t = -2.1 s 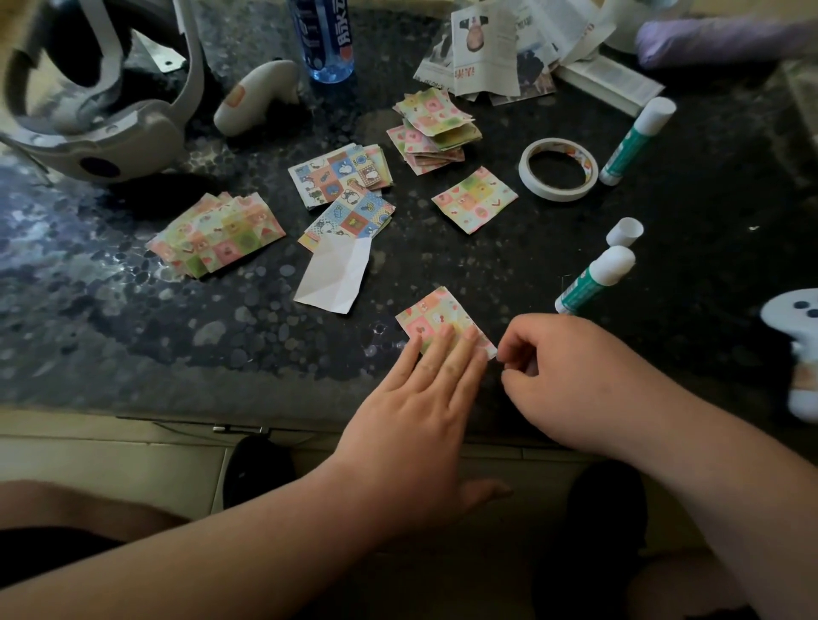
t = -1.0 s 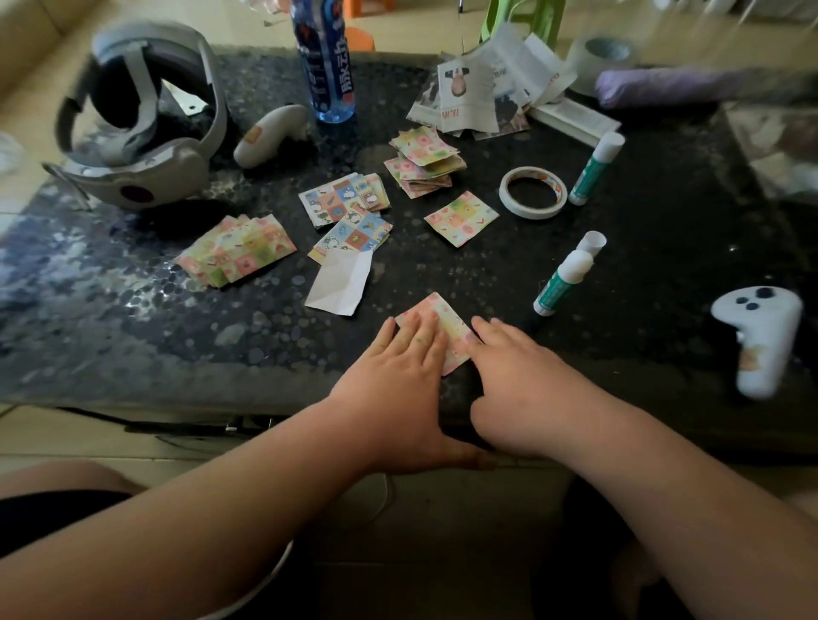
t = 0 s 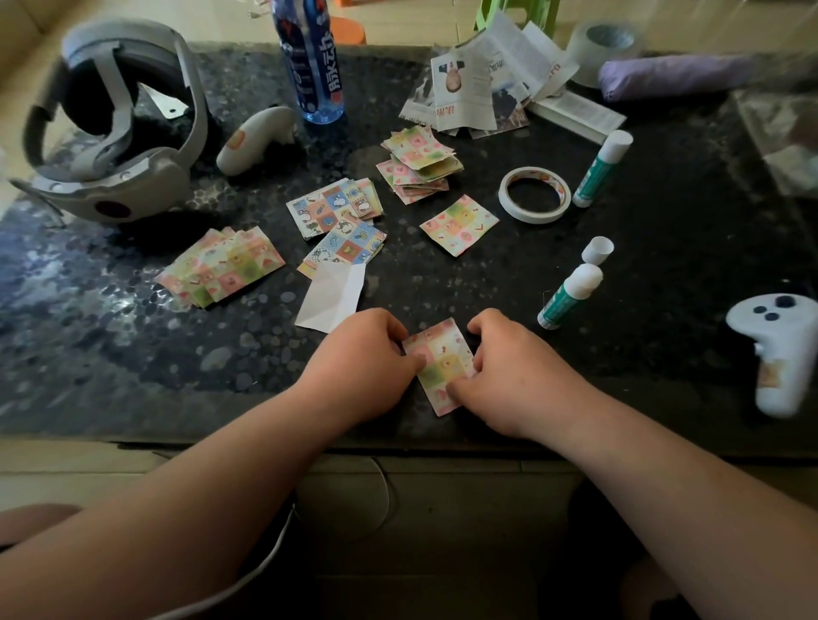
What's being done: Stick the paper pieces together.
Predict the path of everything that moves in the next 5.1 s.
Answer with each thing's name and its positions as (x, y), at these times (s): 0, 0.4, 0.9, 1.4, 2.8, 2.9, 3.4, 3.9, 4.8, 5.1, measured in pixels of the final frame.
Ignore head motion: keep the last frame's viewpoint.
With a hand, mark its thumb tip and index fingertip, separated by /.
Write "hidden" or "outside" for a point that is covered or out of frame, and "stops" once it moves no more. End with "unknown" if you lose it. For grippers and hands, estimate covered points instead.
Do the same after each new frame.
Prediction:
pink and green patterned paper piece: (441, 364) (448, 363) (459, 287) (430, 298) (418, 359) (416, 360) (416, 370) (416, 366) (421, 370) (420, 371)
left hand: (426, 350)/(408, 337) (433, 333)/(428, 341) (423, 327)/(428, 331) (447, 336)/(441, 330) (448, 453)/(423, 364) (454, 456)/(429, 352) (446, 484)/(410, 366) (424, 461)/(406, 361) (420, 463)/(409, 364) (419, 466)/(409, 364)
right hand: (444, 380)/(463, 326) (440, 371)/(465, 333) (471, 320)/(481, 264) (461, 322)/(427, 315) (438, 443)/(418, 348) (435, 447)/(415, 346) (432, 472)/(398, 356) (414, 461)/(389, 360) (428, 479)/(420, 361) (456, 450)/(448, 342)

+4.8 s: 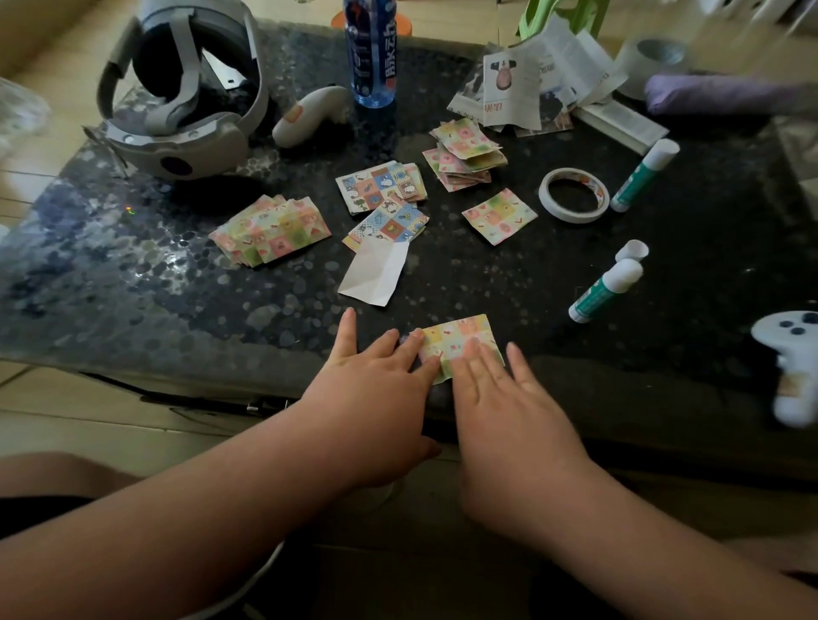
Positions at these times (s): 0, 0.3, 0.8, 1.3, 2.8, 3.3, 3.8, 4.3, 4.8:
pink and green patterned paper piece: (458, 345) (456, 346) (456, 345) (451, 349) (469, 348) (472, 371) (487, 312) (495, 284) (471, 307)
left hand: (451, 431)/(445, 339) (450, 432)/(445, 339) (450, 431)/(450, 348) (449, 436)/(444, 353) (438, 346)/(433, 322) (448, 334)/(450, 328) (473, 312)/(469, 310) (486, 309)/(450, 320) (464, 317)/(454, 318)
right hand: (456, 447)/(457, 336) (484, 423)/(486, 322) (495, 429)/(483, 334) (479, 384)/(460, 292) (481, 352)/(476, 286) (486, 344)/(482, 280) (494, 329)/(473, 288) (497, 298)/(503, 289) (483, 296)/(499, 264)

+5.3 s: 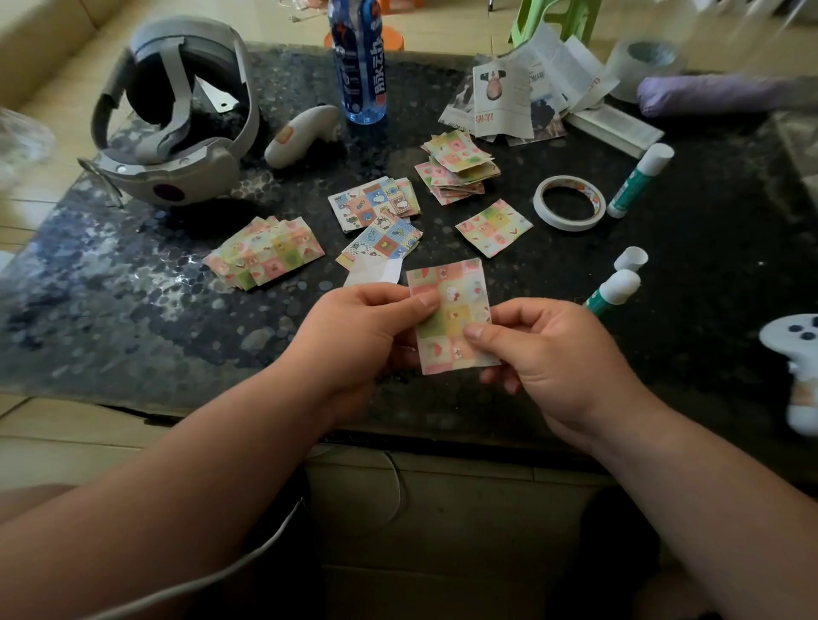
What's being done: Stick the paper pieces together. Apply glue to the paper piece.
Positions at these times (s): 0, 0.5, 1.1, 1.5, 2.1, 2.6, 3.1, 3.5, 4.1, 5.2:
pink and green patterned paper piece: (452, 316) (452, 328) (459, 343) (460, 346) (455, 340) (450, 322) (419, 242) (418, 234) (496, 213) (496, 213)
white paper piece: (373, 271) (373, 271) (373, 271) (373, 271) (373, 271) (373, 271) (373, 271) (373, 271) (370, 279) (475, 290)
left hand: (439, 300)/(440, 312) (434, 292)/(434, 311) (442, 305)/(442, 322) (441, 308)/(447, 323) (441, 296)/(453, 316) (434, 299)/(440, 312) (385, 217)/(395, 234) (375, 193)/(384, 210) (370, 297)/(351, 266) (409, 275)/(408, 296)
right hand: (466, 329)/(465, 329) (476, 305)/(471, 319) (484, 287)/(475, 302) (483, 289)/(472, 301) (465, 308)/(456, 318) (453, 321)/(449, 336) (452, 261)/(455, 291) (423, 255)/(435, 263) (431, 251)/(432, 253) (486, 294)/(495, 325)

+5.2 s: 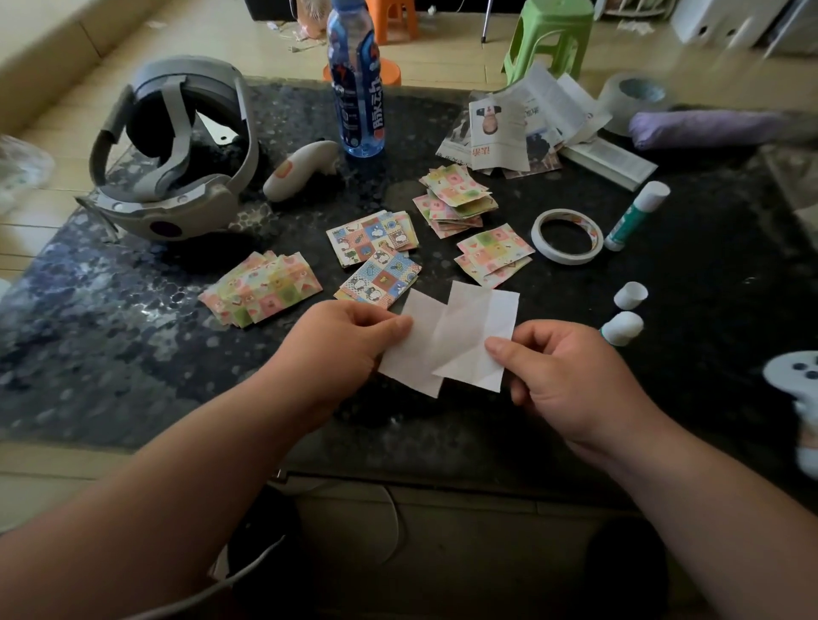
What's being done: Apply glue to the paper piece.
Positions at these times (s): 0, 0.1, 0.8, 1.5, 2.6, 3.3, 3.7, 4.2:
white paper piece: (477, 336) (476, 338) (467, 364) (471, 395) (469, 419) stops
white paper piece: (415, 343) (406, 341) (361, 336) stops
uncapped green and white glue stick: (617, 332) (617, 332) (617, 332) (617, 332) (484, 357) (507, 343) (531, 358) (541, 372)
left hand: (409, 317)/(408, 339) (398, 311)/(391, 328) (461, 353)/(450, 373) (460, 372)/(440, 359) (511, 334)/(487, 353) (522, 339)/(527, 328) (533, 361)/(509, 320) (513, 348)/(518, 315)
right hand: (487, 336)/(497, 369) (485, 339)/(497, 370) (485, 364)/(488, 394) (588, 376)/(627, 367) (469, 403)/(493, 416) (497, 382)/(491, 408) (504, 391)/(500, 376) (524, 380)/(509, 390)

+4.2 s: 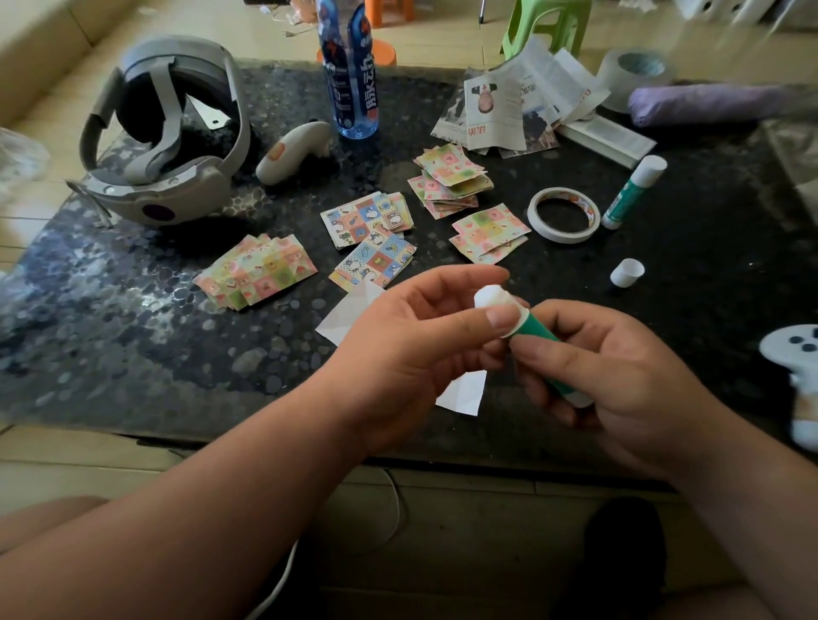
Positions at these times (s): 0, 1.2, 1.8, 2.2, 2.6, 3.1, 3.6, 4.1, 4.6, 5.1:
white paper piece: (464, 387) (458, 366) (457, 362) (456, 362) (456, 363) (457, 362) (457, 365) (457, 364) (468, 370) (466, 378)
uncapped green and white glue stick: (532, 343) (512, 282) (484, 300) (474, 305) (481, 306) (488, 308) (494, 312) (506, 316) (594, 289) (601, 298)
left hand: (503, 317)/(509, 286) (506, 451)/(488, 367) (502, 446)/(484, 356) (502, 445)/(485, 353) (502, 449)/(486, 354) (505, 455)/(488, 358) (506, 457)/(488, 359) (509, 456)/(490, 362) (469, 368)/(467, 364) (474, 353)/(455, 320)
right hand: (513, 348)/(500, 361) (495, 268)/(497, 276) (462, 298)/(463, 295) (452, 307)/(456, 304) (459, 309)/(463, 307) (468, 311)/(475, 312) (472, 315)/(480, 315) (485, 320)/(491, 323) (568, 272)/(579, 273) (582, 274)/(576, 281)

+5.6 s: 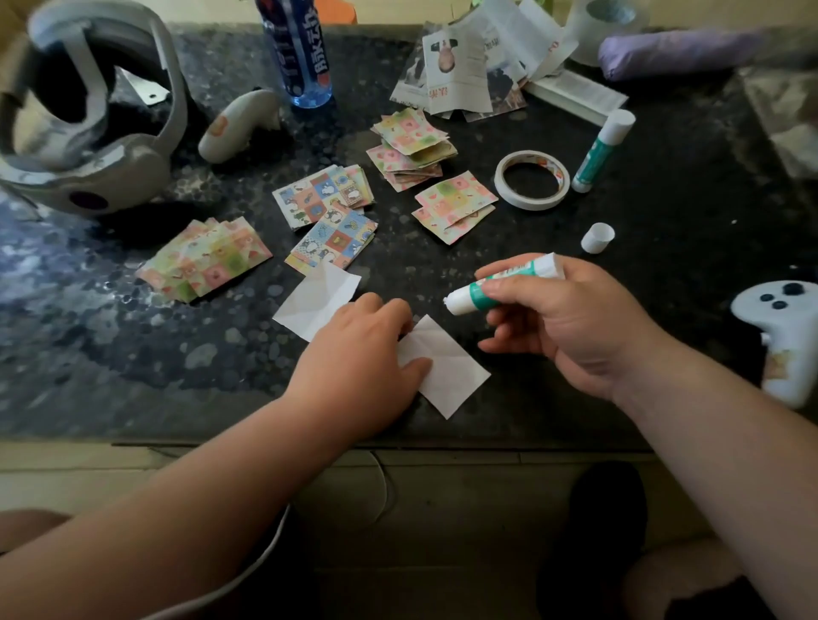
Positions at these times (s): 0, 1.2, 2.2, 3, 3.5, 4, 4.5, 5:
uncapped green and white glue stick: (502, 285) (465, 303) (470, 318) (482, 330) (497, 337) (499, 343) (602, 251) (569, 282)
left hand: (432, 352)/(415, 326) (431, 365)/(421, 312) (433, 364)/(420, 312) (438, 367)/(424, 319) (457, 376)/(426, 318) (457, 379)/(426, 321) (464, 382)/(479, 298) (442, 373)/(450, 338)
right hand: (477, 280)/(469, 275) (443, 312)/(447, 304) (445, 333)/(444, 323) (457, 345)/(458, 336) (471, 353)/(471, 345) (475, 360)/(477, 355) (565, 242)/(564, 223) (527, 277)/(524, 243)

